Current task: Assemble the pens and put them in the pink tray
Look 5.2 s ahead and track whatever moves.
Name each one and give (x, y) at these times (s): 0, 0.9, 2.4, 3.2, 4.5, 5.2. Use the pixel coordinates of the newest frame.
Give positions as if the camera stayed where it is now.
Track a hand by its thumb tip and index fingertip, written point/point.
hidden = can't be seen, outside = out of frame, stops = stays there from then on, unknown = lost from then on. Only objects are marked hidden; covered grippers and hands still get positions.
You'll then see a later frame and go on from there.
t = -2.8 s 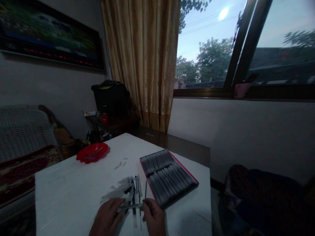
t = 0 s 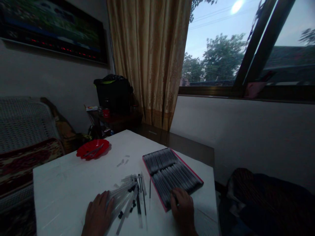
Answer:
clear pen barrel: hidden hidden hidden hidden (127, 206) (111, 201)
thin black ink refill: hidden hidden hidden hidden (147, 198) (138, 203)
left hand: (107, 207)/(110, 198) (112, 196)/(113, 189) (129, 208)/(125, 207) (120, 206)/(122, 199) (124, 208)/(127, 201) (114, 201)/(115, 202)
right hand: (173, 194)/(171, 193) (172, 196)/(169, 195) (152, 201)/(147, 201) (148, 203)/(144, 199) (151, 203)/(147, 198) (145, 207)/(140, 208)

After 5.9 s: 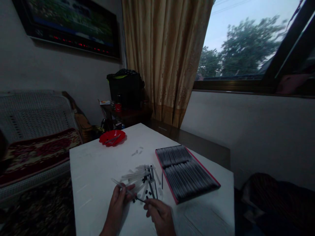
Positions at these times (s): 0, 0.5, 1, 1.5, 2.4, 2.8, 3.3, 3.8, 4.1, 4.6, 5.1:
clear pen barrel: (124, 188) (124, 188) (126, 188) (152, 197) (141, 197) (143, 201) (144, 202) (149, 206) stops
left hand: (126, 186)/(126, 186) (125, 186)/(125, 186) (127, 187)/(128, 186) (160, 204)/(158, 201) (138, 205)/(139, 199) (141, 209)/(142, 199) (141, 209)/(143, 200) (142, 215)/(145, 208) stops
right hand: (148, 205)/(144, 205) (149, 203)/(143, 205) (144, 201)/(142, 196) (163, 188)/(156, 197) (152, 194)/(148, 195) (154, 190)/(152, 188) (155, 195)/(150, 193) (155, 200)/(156, 206) (156, 196)/(156, 211) (157, 200)/(159, 212) (158, 201)/(157, 206)

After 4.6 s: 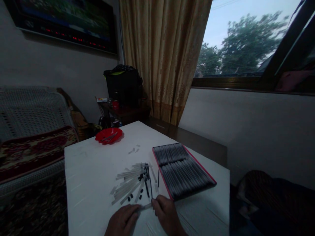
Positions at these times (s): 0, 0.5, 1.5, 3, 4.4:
clear pen barrel: (145, 207) (145, 206) (145, 205) (150, 191) (146, 198)
clear pen cap: hidden hidden hidden (109, 187) (134, 198)
left hand: (138, 215)/(141, 207) (138, 214)/(140, 207) (138, 213)/(141, 206) (112, 188)/(114, 188) (129, 202)/(132, 197)
right hand: (152, 199)/(154, 211) (153, 200)/(152, 205) (153, 200)/(151, 200) (161, 193)/(157, 193) (157, 195)/(155, 199)

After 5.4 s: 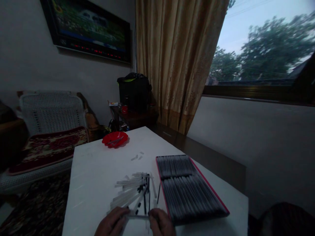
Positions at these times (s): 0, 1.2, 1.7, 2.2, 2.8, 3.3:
clear pen barrel: (138, 217) (141, 214) (139, 220) (139, 220) (140, 218) (167, 194)
left hand: (126, 217)/(130, 211) (128, 216)/(131, 212) (126, 224)/(132, 218) (127, 225)/(133, 221) (128, 219)/(132, 215) (129, 217)/(130, 209)

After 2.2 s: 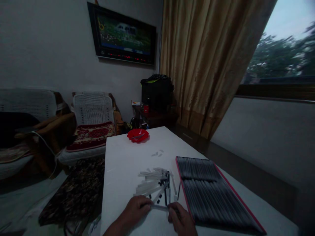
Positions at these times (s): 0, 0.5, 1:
clear pen barrel: (159, 208) (161, 206) (188, 192)
left hand: (149, 208)/(154, 207) (150, 204)/(153, 202) (151, 202)/(151, 197)
right hand: (169, 207)/(167, 211) (169, 207)/(169, 205) (197, 199)/(195, 199)

